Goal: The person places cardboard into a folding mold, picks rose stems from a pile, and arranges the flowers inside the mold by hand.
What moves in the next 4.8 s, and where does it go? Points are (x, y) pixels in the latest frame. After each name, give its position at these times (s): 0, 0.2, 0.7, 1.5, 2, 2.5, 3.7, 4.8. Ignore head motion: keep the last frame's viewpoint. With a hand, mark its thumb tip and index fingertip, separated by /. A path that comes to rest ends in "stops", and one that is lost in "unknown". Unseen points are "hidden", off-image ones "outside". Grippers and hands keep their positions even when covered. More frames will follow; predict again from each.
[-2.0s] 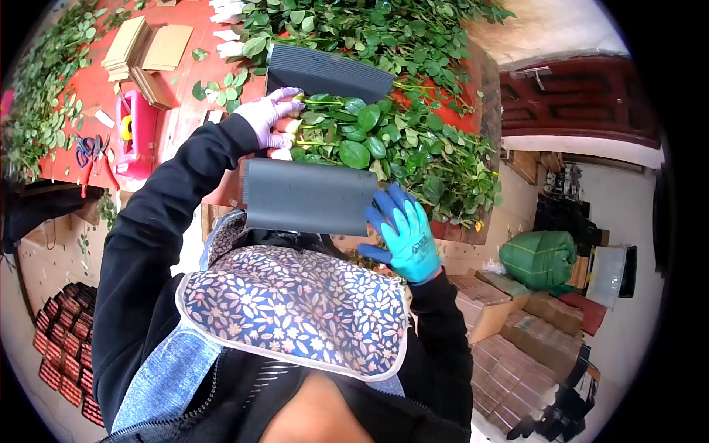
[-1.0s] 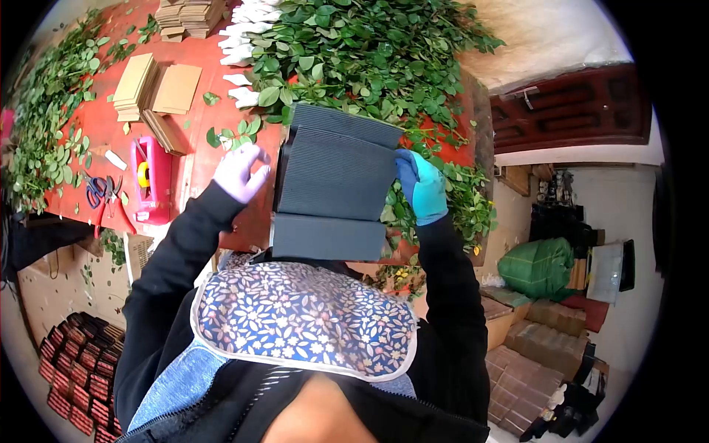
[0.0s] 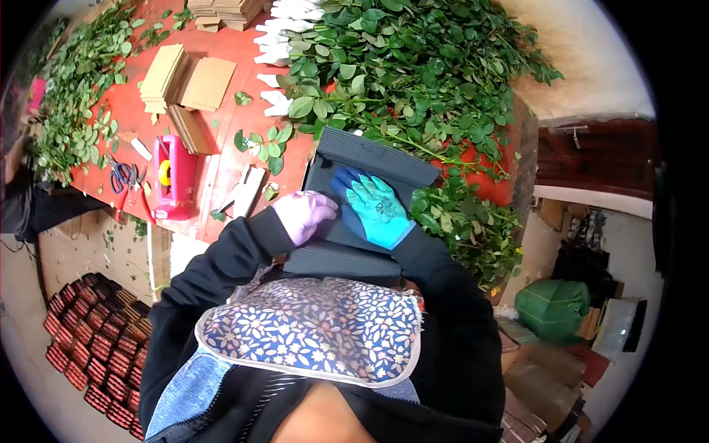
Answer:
brown cardboard piece: hidden hidden hidden (159, 77) (229, 150) (341, 198) (339, 191) (337, 201)
left hand: (316, 225)/(329, 216) (272, 170)/(269, 164) (325, 162)/(317, 147) (200, 113)/(175, 103) (209, 147)/(210, 132) (330, 189)/(322, 183) (322, 207)/(329, 169) (327, 224)/(342, 182)
right hand: (344, 209)/(337, 182) (343, 209)/(334, 179) (358, 214)/(351, 187) (357, 213)/(346, 186) (358, 212)/(345, 185) (370, 212)/(362, 190) (333, 225)/(338, 177) (389, 184)/(387, 158)

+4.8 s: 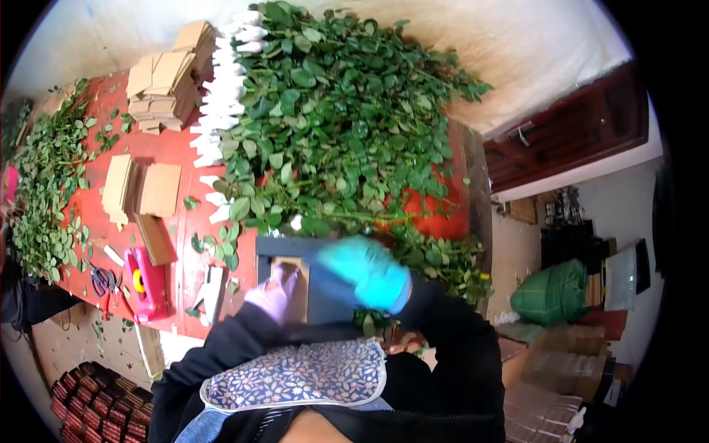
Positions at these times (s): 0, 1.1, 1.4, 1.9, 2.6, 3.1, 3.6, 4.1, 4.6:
leafy rose stem: hidden hidden hidden (319, 185) (317, 129) (388, 88) (365, 317) (375, 300) (367, 309)
white mesh bud sleeve: hidden hidden hidden hidden (242, 86) (262, 210) (289, 313) (305, 286) (297, 308)
left hand: (288, 310)/(292, 271) (288, 309)/(294, 275) (284, 306)/(294, 274) (286, 308)/(295, 268) (286, 309)/(291, 276) (280, 298)/(293, 276) (271, 289)/(293, 279) stops
right hand: (321, 282)/(315, 259) (339, 66)/(339, 40) (363, 69)/(354, 43) (333, 190)/(332, 161) (351, 158)/(340, 136) (420, 149)/(420, 119) (400, 323)/(395, 321) (421, 311)/(417, 308) (407, 318)/(408, 318)

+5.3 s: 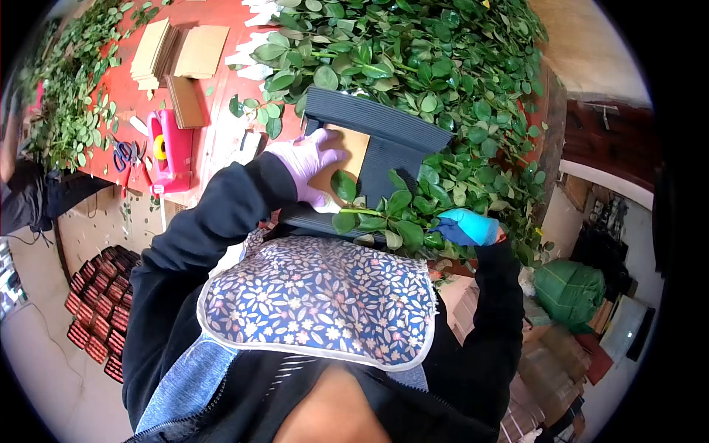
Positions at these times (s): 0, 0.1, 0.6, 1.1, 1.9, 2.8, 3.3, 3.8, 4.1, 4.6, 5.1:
pair of leafy rose stems: hidden hidden hidden (373, 71) (374, 75) (405, 44) (442, 196) (423, 194) (421, 196) (415, 192) (414, 194)
white mesh bud sleeve: hidden hidden hidden hidden hidden (259, 12) (333, 162) (330, 161) stops
white mesh bud sleeve: hidden hidden hidden hidden hidden (252, 32) (328, 179) (327, 186) (326, 188) hidden hidden
left hand: (322, 205)/(349, 156) (320, 208)/(345, 155) (318, 199)/(340, 154) (319, 206)/(341, 155) (324, 211)/(330, 203) (329, 209)/(331, 203) (321, 203)/(330, 195) (312, 200)/(327, 172) (316, 204)/(331, 173) (318, 207)/(333, 180) (319, 207)/(334, 181)
right hand: (435, 232)/(429, 229) (433, 233)/(430, 228) (398, 227)/(393, 207) (413, 73)/(412, 68) (401, 92)/(397, 62) (472, 83)/(460, 45) (497, 230)/(490, 202) (462, 218)/(455, 204) (478, 222)/(476, 201) (361, 172)/(356, 156) (357, 176)/(362, 165)

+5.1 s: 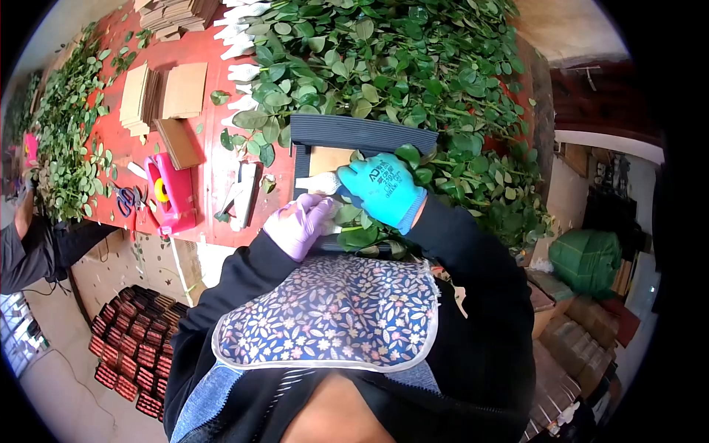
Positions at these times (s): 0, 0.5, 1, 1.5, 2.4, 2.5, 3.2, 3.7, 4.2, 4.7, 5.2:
pair of leafy rose stems: (408, 199) (410, 200) (411, 214) stops
leafy rose stem: hidden hidden (356, 45) outside (419, 183) (422, 187) (417, 196) stops
leafy rose stem: hidden hidden hidden hidden hidden (370, 101) (367, 97) (396, 46) outside outside (437, 177)
white mesh bud sleeve: hidden hidden hidden hidden hidden hidden (234, 104) (233, 28) outside outside (337, 152)
white mesh bud sleeve: hidden hidden hidden (175, 20) (322, 166) (320, 165) (317, 175) (317, 175) (317, 175) (317, 175) hidden
left hand: (319, 227)/(329, 200) (318, 228)/(330, 202) (320, 221)/(334, 201) (332, 218)/(341, 193) (318, 214)/(334, 187) (323, 205)/(339, 179) (331, 219)/(346, 199) (331, 220)/(346, 194) (327, 213)/(343, 184) (324, 210)/(341, 186) (322, 206)/(337, 183)
right hand: (350, 191)/(353, 180) (345, 195)/(346, 181) (331, 56)/(328, 54) (397, 28)/outside (435, 200)/(425, 182) (435, 201)/(425, 183) (386, 102)/(377, 89) (421, 67)/(413, 47) (449, 41)/(437, 13) (475, 48)/(460, 17) (470, 197)/(458, 179)

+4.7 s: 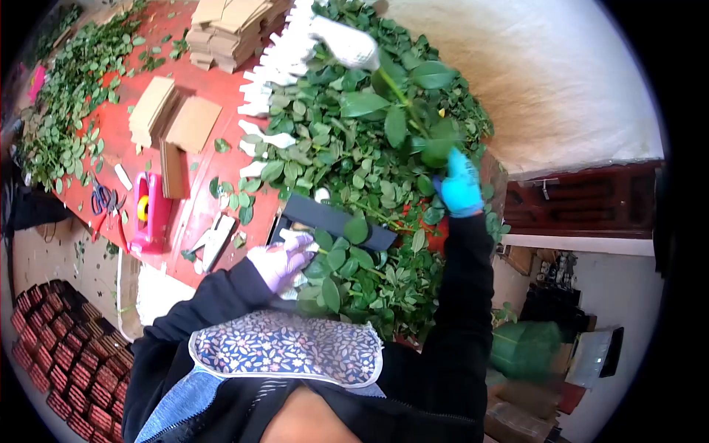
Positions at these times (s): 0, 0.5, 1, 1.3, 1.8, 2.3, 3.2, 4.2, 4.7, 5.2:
leafy rose stem: (372, 269) (372, 269) (372, 269) (372, 269) (363, 261) (360, 264) (355, 254) stops
leafy rose stem: (427, 127) (382, 261) (374, 256) (374, 284) (374, 284) (374, 284) (398, 269) (379, 266) (372, 262) (372, 268)
white mesh bud sleeve: (347, 43) (305, 226) (301, 220) (313, 296) (313, 296) (313, 296) (326, 253) (309, 237) (247, 264) hidden
left hand: (292, 269)/(311, 253) (291, 265)/(308, 250) (291, 259)/(304, 248) (301, 275)/(305, 251) (294, 266)/(310, 254) (292, 267)/(301, 255) (296, 264)/(311, 251) (286, 230)/(289, 229) (253, 234)/(258, 225) (271, 228)/(272, 229)
right hand: (436, 168)/(432, 144) (407, 280)/(399, 265) (327, 241)/(334, 224) (313, 269)/(307, 242) (328, 265)/(330, 232) (307, 264)/(313, 235) (356, 268)/(358, 250) (331, 250)/(331, 237) (327, 249)/(332, 241) (329, 252)/(332, 243)

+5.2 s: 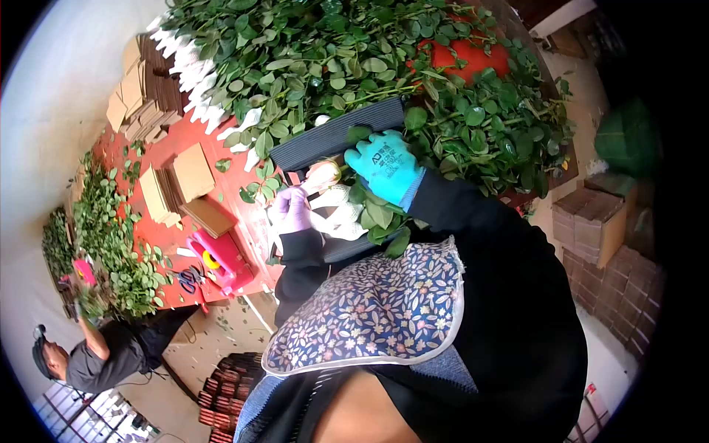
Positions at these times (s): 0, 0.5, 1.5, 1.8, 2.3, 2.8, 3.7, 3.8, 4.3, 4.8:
leafy rose stem: (390, 227) (390, 227) (390, 227) (390, 227) (393, 211) (388, 214) stops
pair of leafy rose stems: (399, 197) (399, 197) (399, 197) (399, 197) (399, 197) (399, 197) (399, 197) (399, 197) (399, 197) (382, 177)
leafy rose stem: (415, 150) (405, 144) (388, 135) stops
white mesh bud sleeve: (315, 181) (319, 238) hidden hidden hidden hidden hidden hidden hidden hidden
white mesh bud sleeve: (342, 215) (342, 215) (272, 256) hidden hidden hidden hidden hidden hidden hidden
left hand: (296, 192)/(299, 192) (317, 206)/(313, 194) (264, 269)/(260, 260) (313, 248)/(308, 228) (317, 244)/(312, 239) (332, 253)/(341, 240) (339, 256)/(345, 241) (337, 254)/(341, 234) (337, 228)/(337, 212) (340, 230)/(337, 217)
right hand: (363, 168)/(358, 158) (375, 180)/(365, 167) (373, 199)/(368, 194) (377, 225)/(363, 212) (369, 223)/(369, 217) (371, 224)/(371, 220) (361, 211)/(365, 207) (367, 212)/(368, 208) (362, 231)/(368, 222) (354, 195)/(345, 186)

